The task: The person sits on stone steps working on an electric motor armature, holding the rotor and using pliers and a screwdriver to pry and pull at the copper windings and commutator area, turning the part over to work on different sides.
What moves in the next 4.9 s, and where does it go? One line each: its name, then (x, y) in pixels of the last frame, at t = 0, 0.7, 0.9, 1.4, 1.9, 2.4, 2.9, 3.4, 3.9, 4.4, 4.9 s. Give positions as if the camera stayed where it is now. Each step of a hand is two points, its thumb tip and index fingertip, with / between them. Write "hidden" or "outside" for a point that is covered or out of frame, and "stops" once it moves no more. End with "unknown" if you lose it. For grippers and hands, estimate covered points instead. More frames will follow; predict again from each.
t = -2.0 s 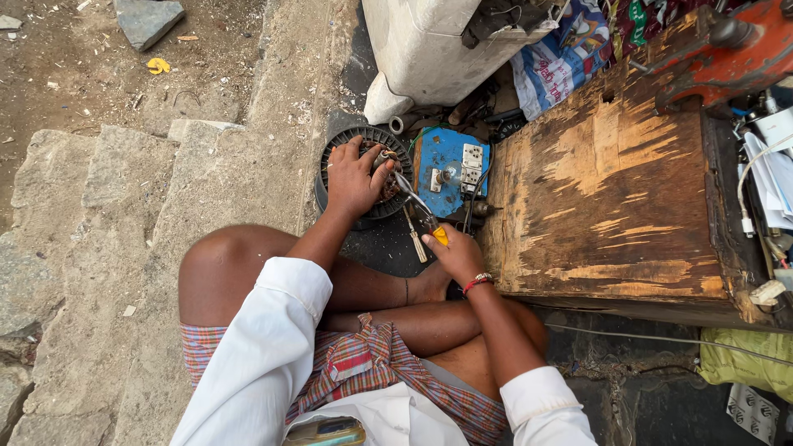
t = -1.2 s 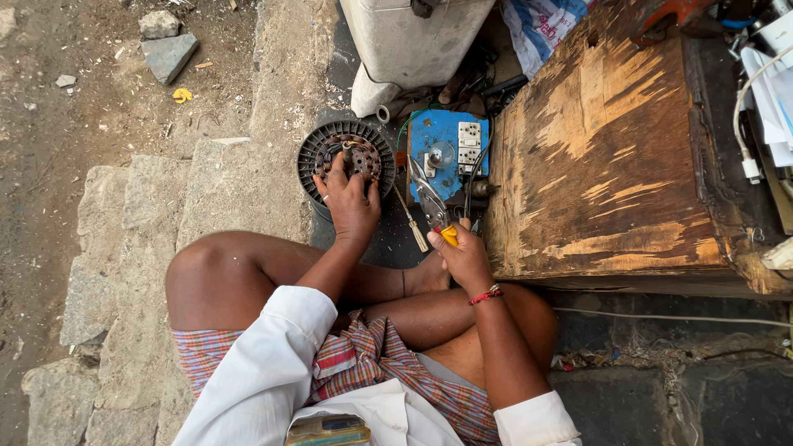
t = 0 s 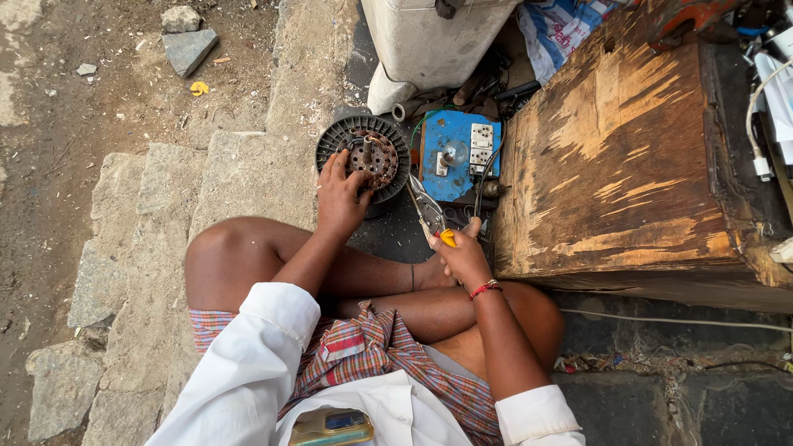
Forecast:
metal snips with red and yellow handles: (434, 218) (422, 246) (421, 246) stops
left hand: (371, 194)/(369, 176) (379, 192)/(375, 179) (379, 193)/(374, 180) (371, 189)/(370, 179) (359, 188)/(364, 179) (359, 187)/(368, 179) (347, 186)/(359, 176) (349, 187)/(358, 175) (362, 177)/(358, 167) (380, 150)/(365, 129) (340, 129)/(350, 124)
right hand: (431, 238)/(438, 248) (421, 260)/(433, 258) (420, 262)/(433, 261) (418, 260)/(431, 261) (417, 260)/(429, 258) (417, 260)/(430, 259) (417, 259)/(430, 261) (414, 259)/(428, 260) (414, 257)/(426, 261) (412, 259)/(429, 260) (421, 251)/(436, 251)

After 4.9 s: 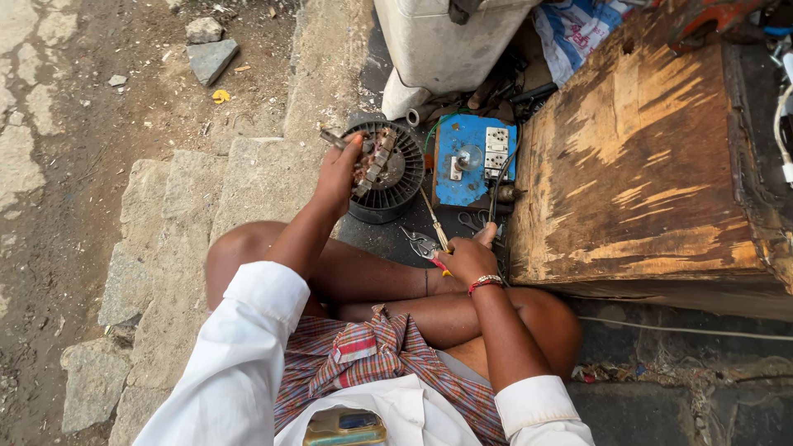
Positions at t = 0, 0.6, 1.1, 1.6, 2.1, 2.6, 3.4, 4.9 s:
round motor armature with copper windings and shaft: (374, 161) (381, 183) (392, 190) (406, 197) (398, 198) (396, 206) (392, 198) (360, 190)
left hand: (356, 134)/(366, 130) (358, 169)/(390, 166) (378, 171)/(397, 174) (389, 189)/(404, 181) (382, 186)/(393, 176) (382, 189)/(395, 180) (375, 186)/(385, 178) (335, 182)/(364, 173)
right hand: (437, 255)/(452, 255) (426, 226)/(428, 217) (393, 222)/(397, 213) (408, 229)/(415, 227) (399, 231)/(405, 221) (395, 238)/(402, 234) (395, 230)/(402, 226) (450, 277)/(458, 258)

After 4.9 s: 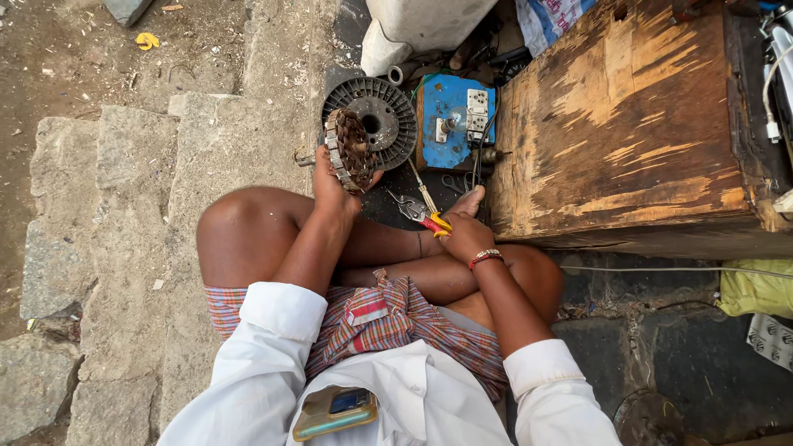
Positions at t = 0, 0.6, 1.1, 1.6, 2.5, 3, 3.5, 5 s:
round motor armature with copper windings and shaft: (349, 151) (347, 150) (348, 146) (342, 144) (350, 149) (351, 147) (351, 146) (322, 141)
metal snips with red and yellow handles: (425, 217) (415, 215) (419, 239) (390, 241) (383, 241) (399, 231) (410, 226) (413, 201)
left hand: (323, 142)/(351, 133) (323, 138)/(348, 130) (324, 139)/(349, 130) (317, 136)/(344, 125) (326, 135)/(346, 119) (330, 128)/(348, 114) (331, 128)/(341, 108) (305, 129)/(331, 115)
right hand: (437, 237)/(442, 218) (408, 229)/(432, 231) (440, 278)/(428, 258) (408, 279)/(396, 261) (384, 269)/(377, 259) (399, 261)/(390, 259) (407, 245)/(414, 237) (407, 219)/(398, 221)

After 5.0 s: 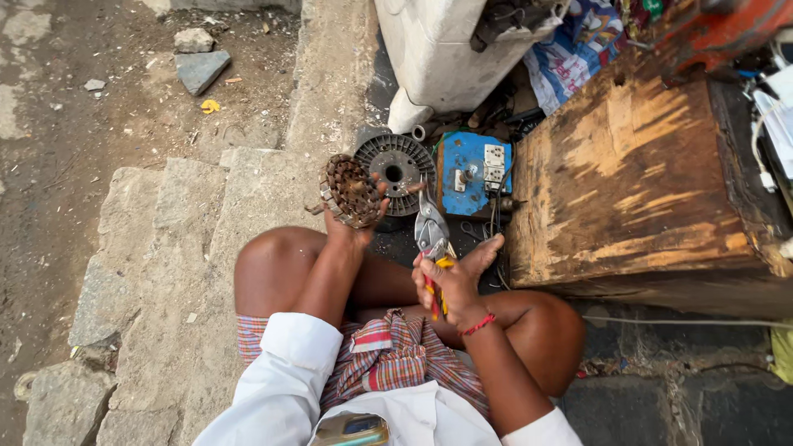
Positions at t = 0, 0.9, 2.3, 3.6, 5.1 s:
round motor armature with copper windings and shaft: (352, 191) (374, 214) (366, 210) (376, 219) (339, 209)
left hand: (337, 181)/(361, 169) (359, 189)/(392, 181) (358, 186)/(388, 180) (367, 196)/(403, 199) (335, 191)/(360, 192)
right hand: (427, 263)/(419, 265) (430, 252)/(430, 252) (426, 251)/(441, 269) (518, 239)/(523, 235) (656, 375)/(649, 369)

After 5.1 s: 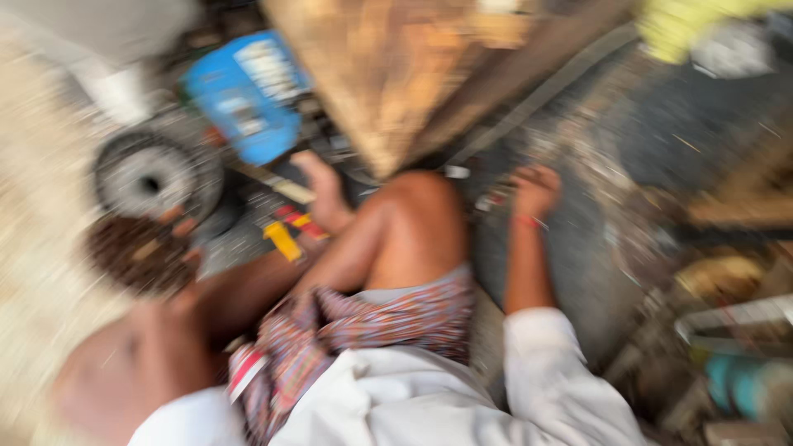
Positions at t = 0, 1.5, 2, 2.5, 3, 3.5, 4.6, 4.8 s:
round motor armature with copper windings and shaft: (140, 253) (164, 168) (156, 172) (154, 171) (162, 178) stops
metal snips with red and yellow handles: (283, 223) (283, 223) (277, 211) (283, 184) (258, 186) (280, 192) (272, 184) (274, 183)
left hand: (114, 242)/(146, 218) (162, 149)/(98, 148) (154, 183)/(104, 168) (175, 187)/(104, 168) (152, 164)/(139, 157) (157, 168)/(149, 149) (154, 165)/(148, 145) (153, 163)/(146, 144)
right hand: (552, 158)/(544, 156) (292, 246)/(294, 214) (297, 235)/(303, 219) (310, 195)/(319, 192) (313, 215)/(287, 205) (326, 210)/(311, 205) (321, 196)/(310, 192) (321, 194)/(311, 191)

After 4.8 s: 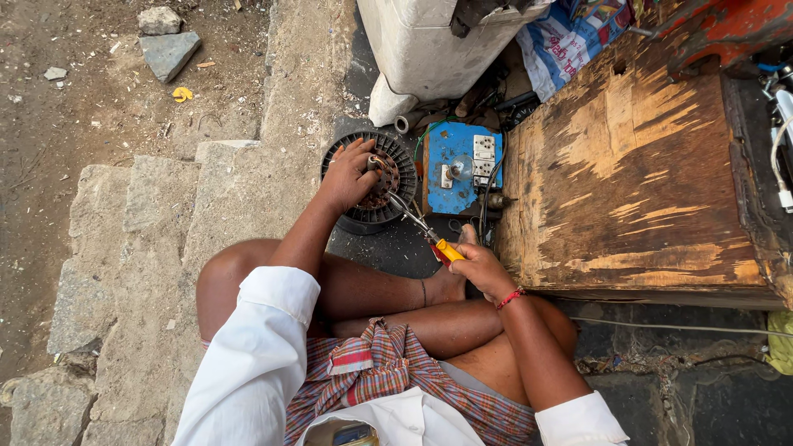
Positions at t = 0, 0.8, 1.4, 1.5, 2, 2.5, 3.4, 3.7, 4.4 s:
round motor armature with copper windings and shaft: (374, 180) (374, 180) (375, 179) (374, 179) (376, 175) (361, 172) (355, 187) (360, 189) (374, 198)
metal snips with red and yellow handles: (431, 235) (435, 234) (431, 233) (431, 232) (447, 246) (439, 236) (383, 281) (389, 276) (435, 274)
left hand: (381, 169)/(383, 153) (380, 168)/(382, 154) (380, 167)/(382, 155) (380, 168)/(381, 156) (381, 154)/(372, 149) (339, 139)/(364, 146) (321, 168)/(338, 166) (328, 168)/(343, 166) (369, 179)/(369, 177)
right hand: (452, 266)/(443, 257) (456, 264)/(448, 258) (453, 264)/(447, 257) (453, 264)/(448, 258) (468, 279)/(459, 272) (463, 278)/(447, 261) (423, 343)/(387, 309) (427, 339)/(398, 311) (459, 322)/(442, 301)

